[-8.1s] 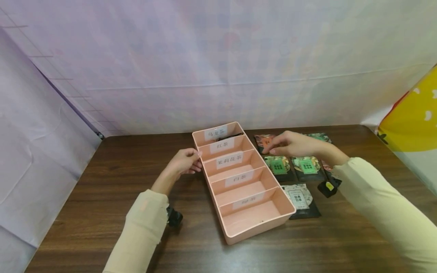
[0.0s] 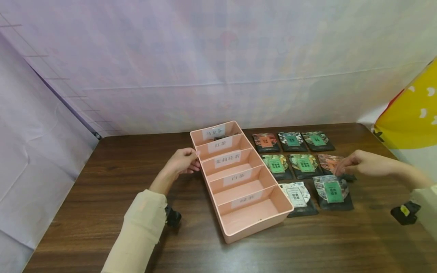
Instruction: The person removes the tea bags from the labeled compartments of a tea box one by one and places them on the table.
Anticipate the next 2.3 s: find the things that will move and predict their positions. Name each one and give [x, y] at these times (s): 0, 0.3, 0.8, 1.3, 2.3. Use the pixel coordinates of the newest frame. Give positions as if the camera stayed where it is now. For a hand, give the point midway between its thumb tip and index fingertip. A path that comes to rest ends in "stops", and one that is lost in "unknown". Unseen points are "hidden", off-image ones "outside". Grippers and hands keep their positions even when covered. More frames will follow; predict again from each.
right hand: [340, 171] [337, 173] [333, 170] [320, 162] unknown

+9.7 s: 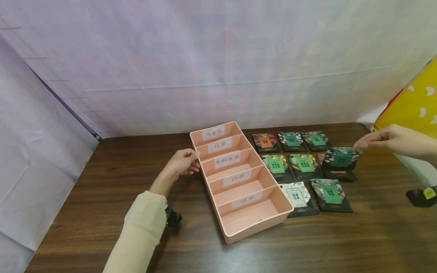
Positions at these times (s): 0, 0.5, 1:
dark floral tea bag with teal label: [341, 160] [360, 177] [378, 195]

